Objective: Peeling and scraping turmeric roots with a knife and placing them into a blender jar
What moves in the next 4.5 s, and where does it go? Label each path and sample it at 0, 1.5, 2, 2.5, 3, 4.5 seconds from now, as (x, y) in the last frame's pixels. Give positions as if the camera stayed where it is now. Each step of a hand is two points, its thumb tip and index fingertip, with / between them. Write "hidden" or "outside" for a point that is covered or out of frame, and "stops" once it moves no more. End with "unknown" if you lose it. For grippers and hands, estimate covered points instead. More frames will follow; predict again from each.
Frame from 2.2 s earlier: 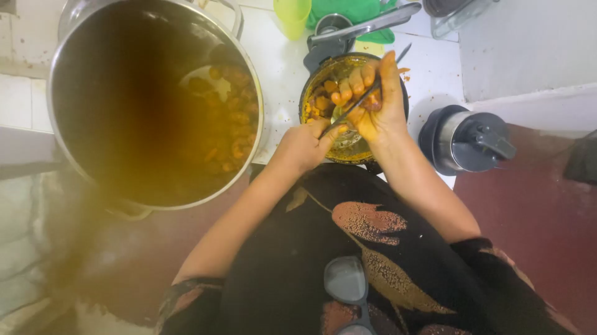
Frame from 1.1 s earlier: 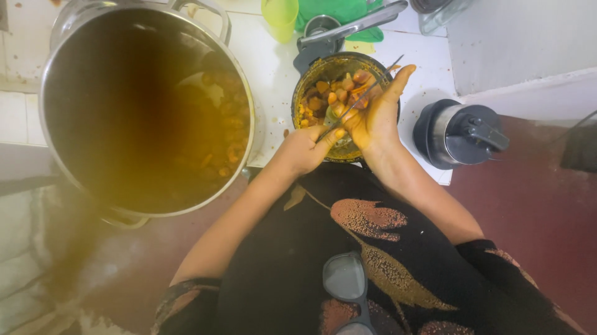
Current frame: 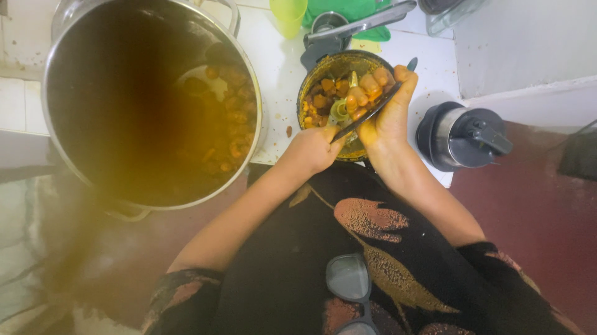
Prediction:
curved dark knife: (366, 116) (352, 84) outside outside outside (361, 115)
left hand: (343, 139)/(336, 135) (339, 122)/(338, 128) (104, 210)/(132, 214) outside/(24, 325) outside (334, 158)/(322, 158)
right hand: (400, 68)/(383, 85) (365, 76)/(358, 83) (254, 71)/(248, 78) (197, 83)/(205, 76) (233, 87)/(237, 77) (396, 94)/(362, 77)

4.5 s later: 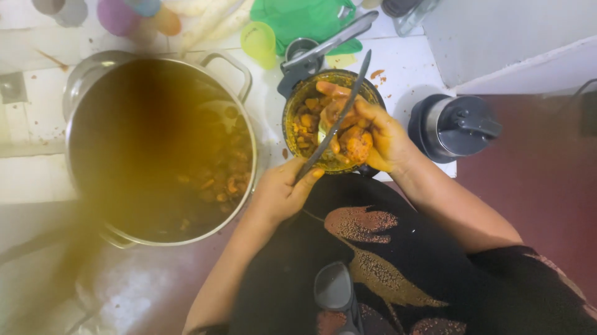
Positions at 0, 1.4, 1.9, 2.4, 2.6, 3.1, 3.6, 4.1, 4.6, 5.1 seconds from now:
curved dark knife: (336, 126) (359, 149) (356, 141) (342, 130) (335, 128) (334, 139) (347, 136) (353, 142) (357, 151) (359, 152)
handful of turmeric roots: (349, 130) (358, 141) (362, 144) (354, 149) (350, 151) (352, 144) (349, 139) (347, 136) (356, 147) (356, 153)
left hand: (318, 170)/(309, 172) (321, 181)/(311, 170) (325, 171)/(319, 162) (315, 166)/(307, 158) (314, 164)/(305, 157) (321, 162)/(313, 160) (323, 168)/(315, 162) (320, 174)/(311, 165) (324, 177)/(314, 169) (323, 179)/(314, 170)
right hand: (361, 101)/(328, 91) (374, 114)/(359, 144) (384, 120)/(338, 128) (356, 114)/(351, 144) (349, 116)/(342, 142) (382, 113)/(326, 125) (378, 108)/(320, 115) (346, 124)/(331, 111) (358, 145)/(335, 138) (360, 150)/(339, 156)

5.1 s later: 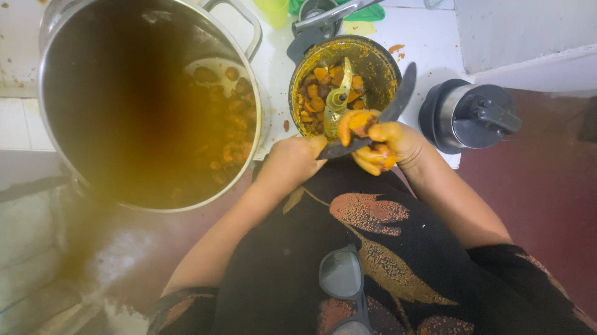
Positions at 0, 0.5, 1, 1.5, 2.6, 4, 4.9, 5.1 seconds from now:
curved dark knife: (368, 136) (350, 121) (317, 99) (352, 115) (328, 113) (347, 117) stops
handful of turmeric roots: (370, 138) (357, 129) (351, 135) (357, 127) (365, 137) (351, 126) stops
left hand: (327, 159)/(318, 149) (332, 143)/(323, 143) (315, 121)/(310, 150) (332, 140)/(322, 139) (322, 132)/(315, 136) (323, 146)/(315, 140) (318, 146)/(309, 140) (316, 143)/(306, 140)
right hand: (376, 134)/(351, 139) (360, 112)/(340, 120) (345, 126)/(332, 107) (392, 87)/(339, 100) (350, 125)/(340, 110) (364, 88)/(339, 104) (370, 94)/(340, 121) (359, 93)/(344, 118)

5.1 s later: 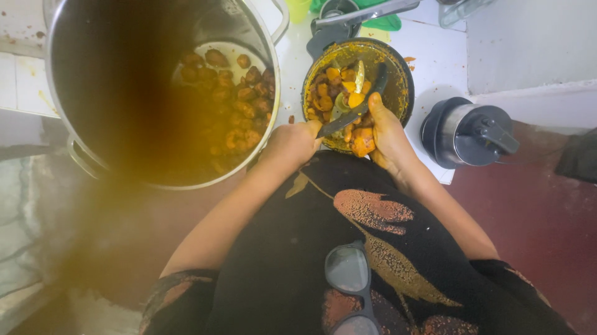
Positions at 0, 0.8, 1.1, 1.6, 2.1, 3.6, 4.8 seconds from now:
curved dark knife: (353, 114) (336, 106) (348, 116) (361, 115) (373, 122) (361, 121) (358, 123)
handful of turmeric roots: (362, 130) (357, 115) (363, 116) (379, 105) (375, 104) (358, 102) (361, 109)
left hand: (322, 140)/(312, 136) (324, 133)/(315, 132) (333, 139)/(322, 133) (340, 144)/(326, 142) (343, 147)/(327, 143) (329, 148)/(318, 140) (328, 146)/(319, 139)
right hand: (374, 94)/(355, 118) (382, 83)/(354, 91) (376, 92)/(360, 87) (395, 86)/(369, 79) (402, 82)/(369, 89) (401, 77)/(345, 78) (382, 80)/(359, 112)

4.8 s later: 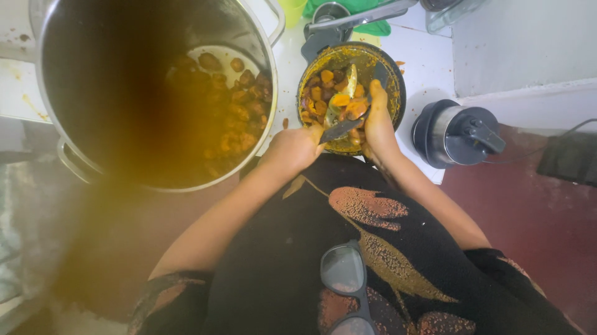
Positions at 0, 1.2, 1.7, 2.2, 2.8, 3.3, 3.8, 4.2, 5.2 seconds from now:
curved dark knife: (353, 124) (360, 117) (340, 101) (359, 115) (361, 119) (343, 112) (339, 97) (356, 112) (342, 107)
left hand: (324, 148)/(314, 141) (322, 148)/(313, 140) (322, 135)/(311, 133) (323, 146)/(315, 136) (322, 147)/(315, 137) (326, 131)/(316, 128) (320, 123)/(312, 120) (329, 138)/(317, 137) (319, 134)/(308, 131)
right hand: (377, 81)/(354, 112) (406, 87)/(348, 79) (407, 84)/(354, 84) (397, 90)/(336, 97) (381, 87)/(339, 116) (381, 89)/(343, 103) (358, 89)/(353, 114) (398, 88)/(342, 97) (367, 89)/(353, 123)

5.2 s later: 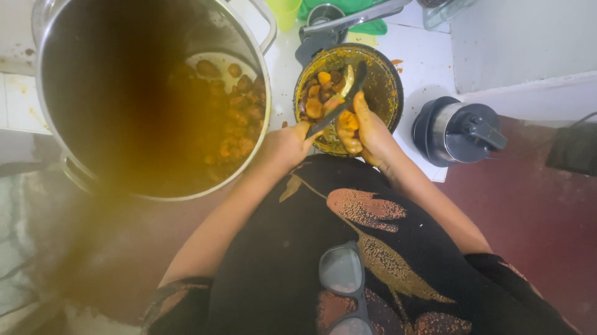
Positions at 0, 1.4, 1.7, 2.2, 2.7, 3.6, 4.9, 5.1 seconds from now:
curved dark knife: (338, 110) (358, 132) (351, 127) (340, 111) (211, 150) outside (312, 118) (362, 130)
handful of turmeric roots: (348, 121) (350, 123) (346, 117) (338, 101) hidden hidden hidden hidden
handful of turmeric roots: hidden hidden hidden hidden hidden (180, 92) (379, 109) (404, 121)
left hand: (315, 138)/(305, 135) (320, 154)/(308, 144) (321, 150)/(308, 143) (333, 131)/(332, 134) (233, 174)/(233, 172) outside (303, 169)/(298, 177) (359, 159)/(345, 159)
right hand: (360, 92)/(348, 126) (358, 98)/(338, 129) (371, 92)/(337, 130) (354, 105)/(337, 86) (309, 79)/(299, 74) (189, 108)/(173, 124) (413, 84)/(360, 83) (445, 96)/(395, 108)

